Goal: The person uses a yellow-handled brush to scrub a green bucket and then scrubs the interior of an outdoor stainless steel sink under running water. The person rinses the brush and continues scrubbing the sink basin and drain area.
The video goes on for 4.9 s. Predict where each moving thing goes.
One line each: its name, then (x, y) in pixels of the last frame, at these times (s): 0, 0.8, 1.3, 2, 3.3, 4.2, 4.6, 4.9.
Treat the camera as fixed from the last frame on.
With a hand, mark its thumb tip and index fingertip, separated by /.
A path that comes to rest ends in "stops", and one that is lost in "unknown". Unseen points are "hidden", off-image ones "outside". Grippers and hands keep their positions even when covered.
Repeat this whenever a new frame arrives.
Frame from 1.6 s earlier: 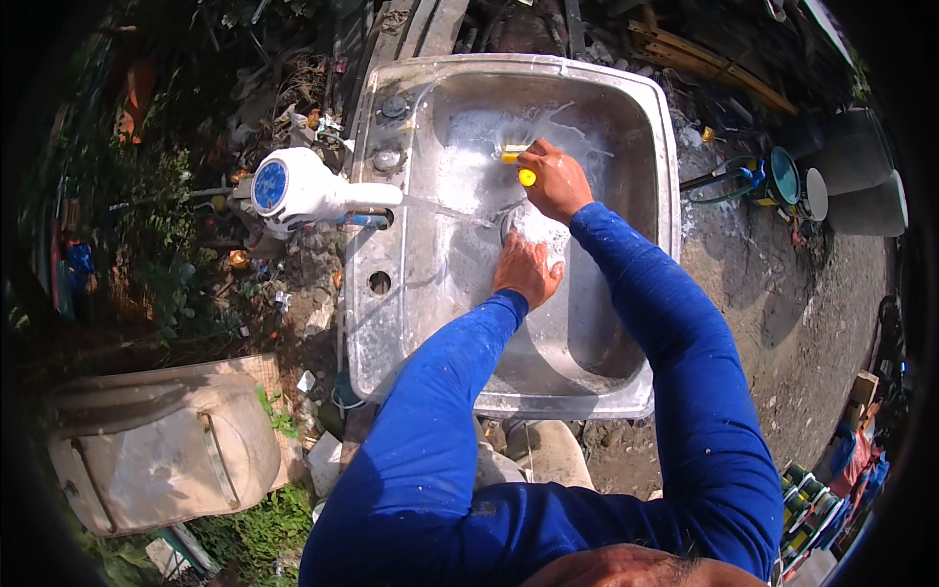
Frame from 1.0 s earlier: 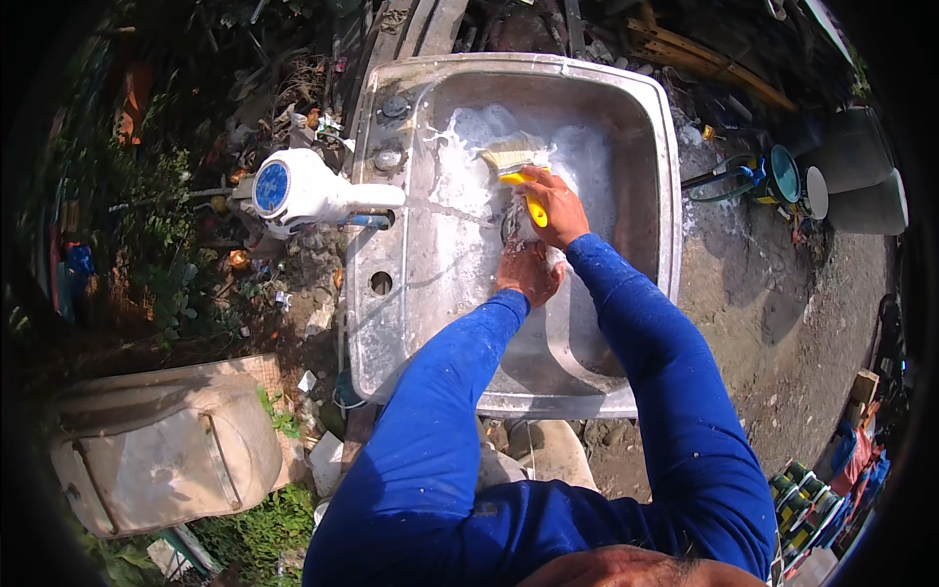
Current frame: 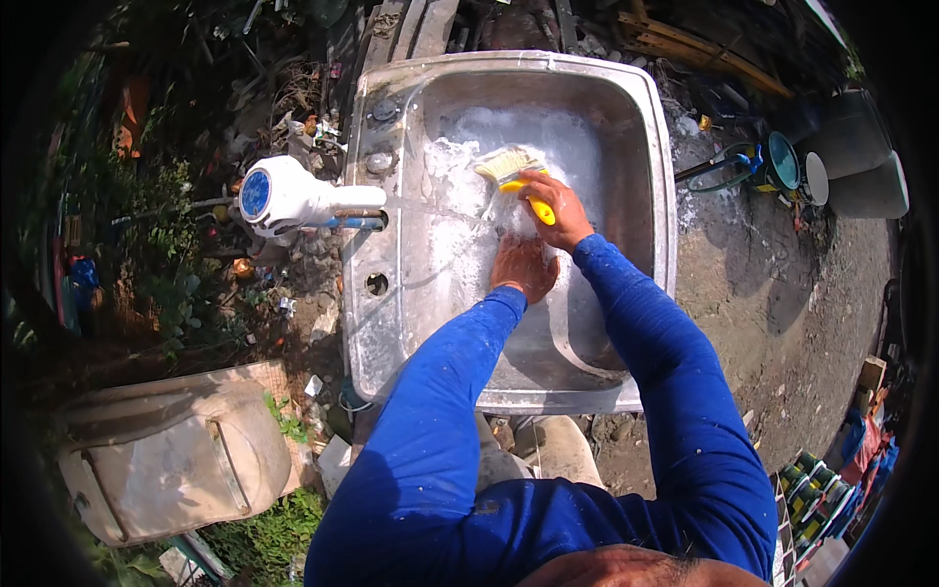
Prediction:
yellow-handled paintbrush: (521, 182) (515, 189) (513, 182) (530, 157) (534, 224) (526, 238) (523, 246) (517, 245)
right hand: (528, 205)/(522, 192) (523, 207)/(522, 197) (521, 192)/(517, 184) (521, 169)/(538, 138) (493, 226)/(484, 216) (500, 243)/(492, 222) (488, 232)/(481, 225) (459, 217)/(472, 223)

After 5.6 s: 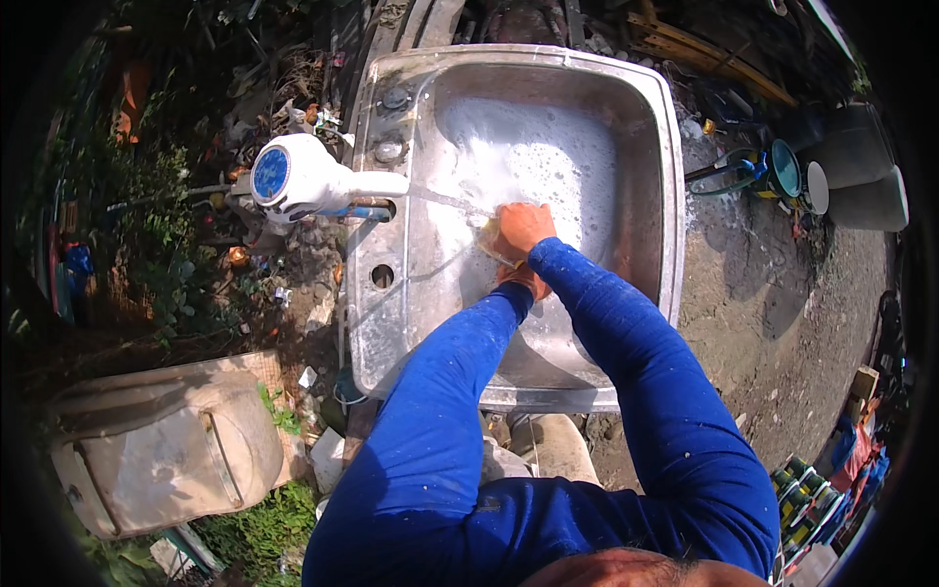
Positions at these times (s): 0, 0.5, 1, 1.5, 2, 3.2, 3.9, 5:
yellow-handled paintbrush: (522, 255) (522, 250) (521, 261) (516, 262) (512, 263) (495, 243) (476, 259) (466, 266)
left hand: (559, 280)/(545, 255) (561, 274)/(548, 256) (560, 269)/(547, 251) (559, 270)/(548, 255) (559, 265)/(547, 244) (468, 218)/(481, 213) (478, 190)/(498, 195) (450, 179)/(474, 187)
right hand: (505, 229)/(506, 223) (509, 214)/(514, 208) (504, 236)/(510, 220) (495, 227)/(504, 220) (500, 224)/(498, 213) (518, 212)/(513, 212) (474, 204)/(470, 195) (455, 188)/(448, 195)

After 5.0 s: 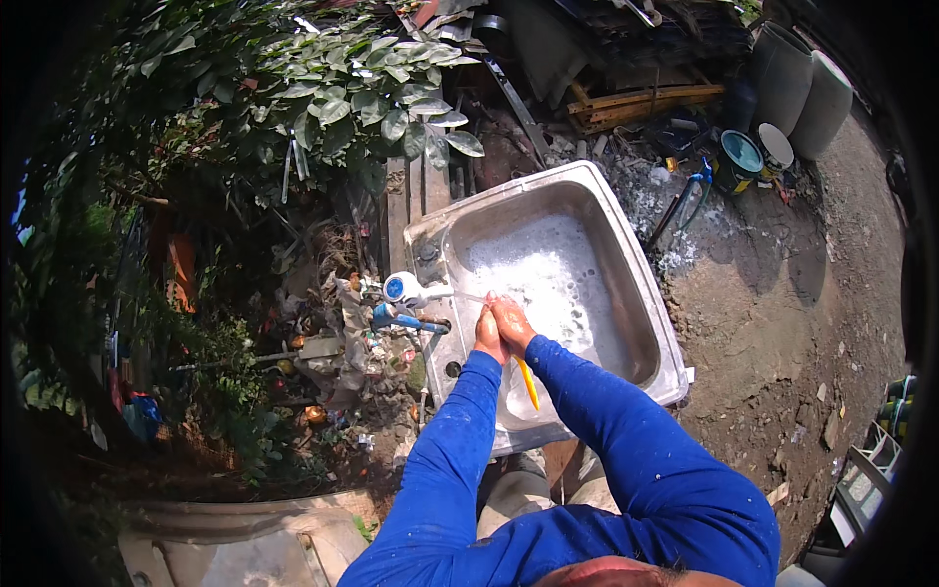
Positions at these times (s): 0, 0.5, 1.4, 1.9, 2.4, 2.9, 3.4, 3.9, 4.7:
yellow-handled paintbrush: (515, 352) (518, 354) (517, 343) (507, 341) (515, 340) (501, 335) (495, 331) (514, 334) (513, 337)
left hand: (485, 293)/(504, 295) (503, 299)/(518, 295) (501, 299)/(503, 298) (495, 312)/(497, 305) (502, 310)/(499, 306) (487, 285)/(508, 280) (472, 283)/(499, 282) (477, 285)/(508, 279) (478, 330)/(483, 312)
right hand: (491, 299)/(488, 307) (517, 289)/(514, 301) (513, 314)/(516, 319) (506, 318)/(506, 319) (508, 299)/(509, 309) (496, 304)/(497, 292) (478, 307)/(476, 295) (486, 297)/(492, 284) (497, 286)/(500, 294)

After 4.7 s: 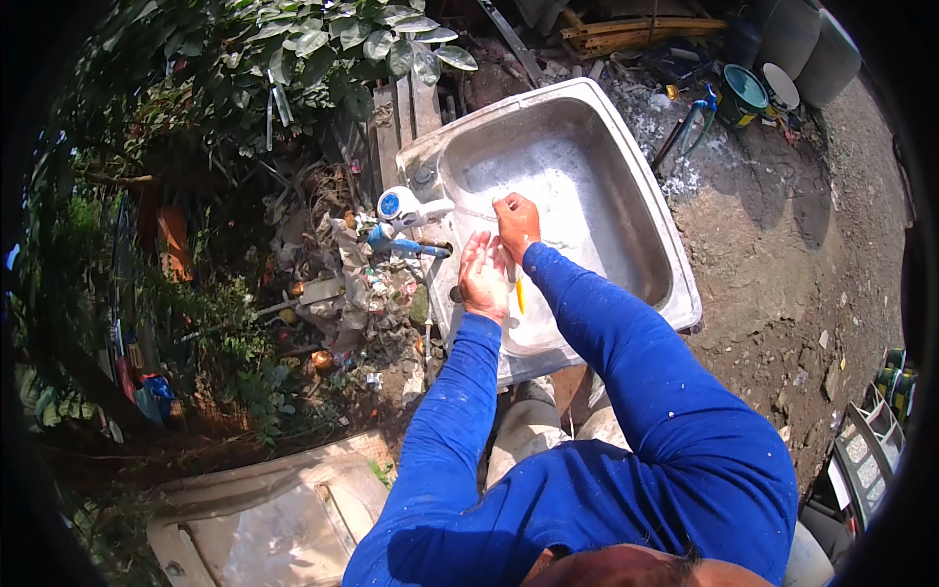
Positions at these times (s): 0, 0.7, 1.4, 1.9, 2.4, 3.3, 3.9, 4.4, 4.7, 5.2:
yellow-handled paintbrush: (514, 255) (510, 257) (494, 261) (508, 256) (501, 258) (522, 258) (521, 256) (513, 256) (522, 252) (513, 258)
left hand: (478, 249)/(481, 232) (492, 232)/(496, 231) (478, 218)/(486, 220) (486, 218)/(494, 216) (481, 221)/(480, 217) (511, 220)/(507, 214) (472, 204)/(494, 208) (486, 235)/(497, 226) (514, 236)/(512, 212) (512, 236)/(510, 211)
right hand: (494, 204)/(497, 212) (504, 226)/(504, 226) (490, 230)/(489, 228) (490, 227)/(500, 228) (484, 221)/(493, 219) (515, 214)/(515, 222) (509, 230)/(511, 233) (513, 218)/(506, 223) (513, 218)/(510, 216) (500, 218)/(494, 223)

